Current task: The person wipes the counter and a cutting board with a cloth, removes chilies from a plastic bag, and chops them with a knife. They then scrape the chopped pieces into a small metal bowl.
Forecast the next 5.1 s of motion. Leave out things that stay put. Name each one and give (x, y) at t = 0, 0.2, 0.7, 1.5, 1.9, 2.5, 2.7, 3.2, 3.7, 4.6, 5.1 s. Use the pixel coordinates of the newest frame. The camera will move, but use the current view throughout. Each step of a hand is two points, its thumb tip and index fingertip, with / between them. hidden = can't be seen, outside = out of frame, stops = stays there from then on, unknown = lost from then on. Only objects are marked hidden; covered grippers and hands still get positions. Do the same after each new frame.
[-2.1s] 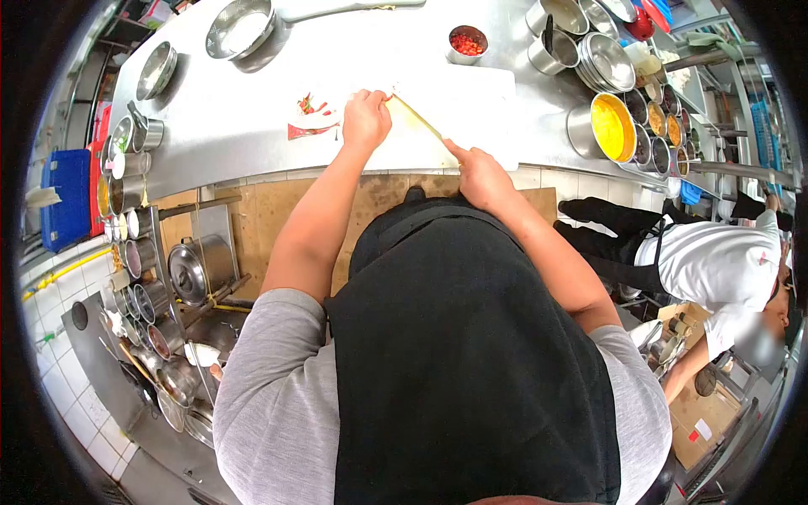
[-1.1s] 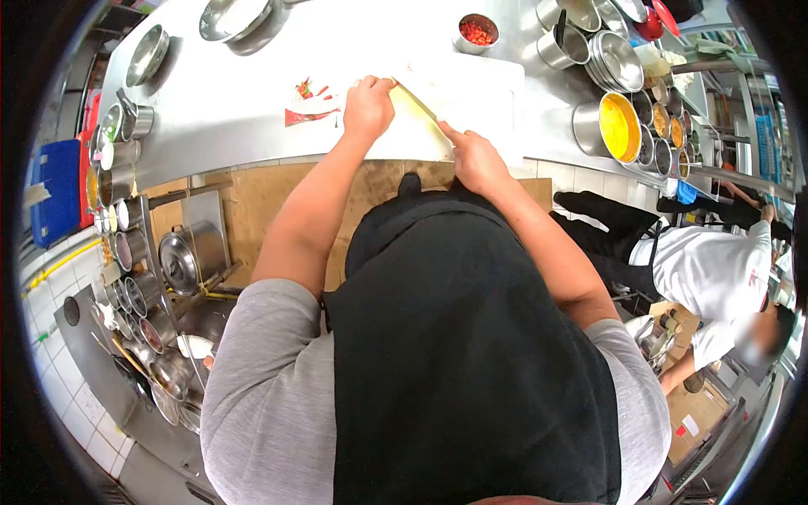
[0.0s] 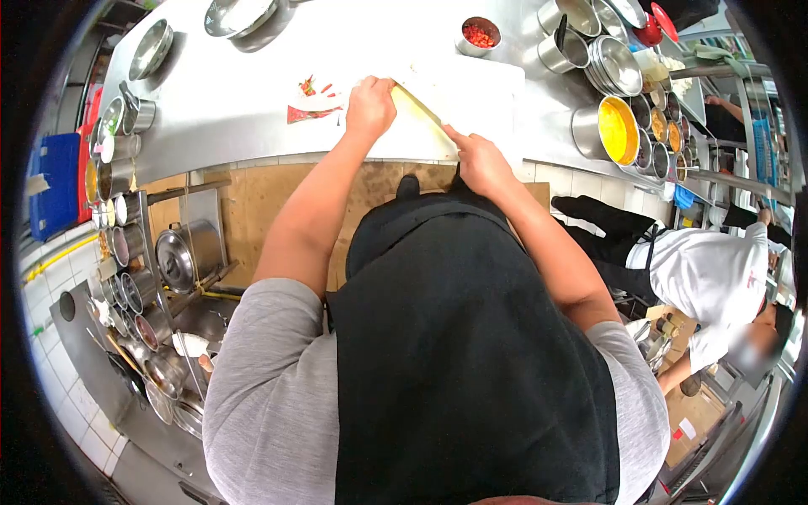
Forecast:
yellow-handled chef's knife: (428, 112) (431, 113) (428, 117) (431, 118) (431, 117) (451, 107) (453, 108) (454, 111) (454, 110) (457, 117) (446, 110)
red chili pepper: (326, 88) (326, 88) (326, 88) (294, 60) (338, 71) (408, 94) (411, 92) (408, 90) (405, 95) (407, 81) (409, 81)
left hand: (387, 89)/(392, 86) (386, 89)/(392, 86) (368, 81)/(371, 77) (288, 57)/(290, 57) (394, 80)/(391, 79) (391, 74)/(392, 72) (403, 86)/(402, 84) (403, 86)/(400, 89) (300, 130)/(294, 133) (402, 85)/(402, 85) (402, 85)/(402, 84)
right hand: (467, 155)/(447, 126) (475, 162)/(455, 130) (459, 158)/(444, 127) (458, 156)/(447, 126) (458, 157)/(448, 127) (473, 156)/(469, 124) (475, 155)/(468, 125) (474, 155)/(470, 123) (477, 155)/(470, 126) (486, 164)/(474, 133) (485, 163)/(463, 129)

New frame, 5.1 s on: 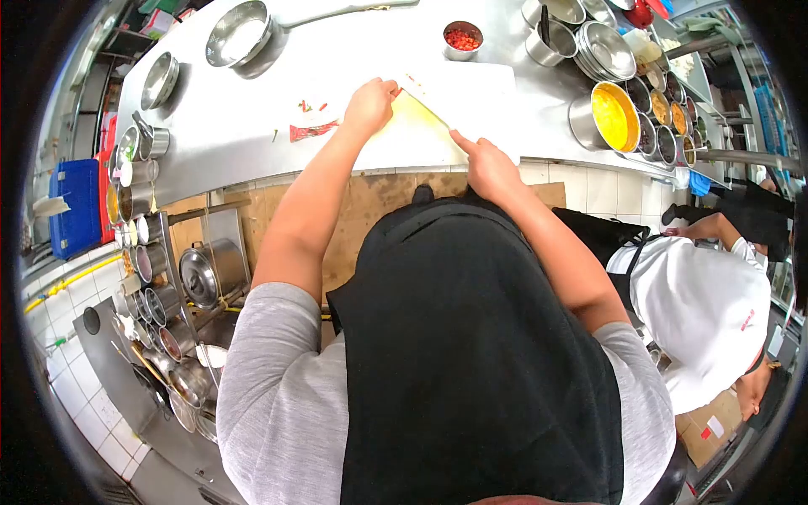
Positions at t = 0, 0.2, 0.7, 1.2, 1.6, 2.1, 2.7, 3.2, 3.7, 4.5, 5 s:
yellow-handled chef's knife: (434, 116) (432, 112) (432, 117) (429, 119) (425, 117) (424, 117) (423, 122) (423, 119) (417, 115) (417, 124) (429, 118)
red chili pepper: (398, 92) (395, 93) (393, 96) (391, 97) (391, 98) (389, 99) (386, 100) (384, 102) (383, 102) (381, 104) (362, 113)
left hand: (392, 97)/(393, 96) (389, 98)/(390, 97) (388, 99)/(390, 98) (386, 101)/(387, 100) (382, 102)/(386, 102) (382, 102)/(385, 102) (380, 104)/(383, 104) (379, 106)/(382, 104) (377, 107)/(379, 106) (376, 109)/(379, 108) (361, 114)/(363, 111)
right hand: (479, 164)/(454, 133) (477, 159)/(451, 125) (479, 161)/(451, 129) (479, 162)/(449, 130) (468, 157)/(441, 128) (468, 157)/(440, 128) (473, 170)/(445, 136) (468, 162)/(442, 131) (457, 155)/(431, 126) (471, 168)/(442, 140) (459, 157)/(446, 127)

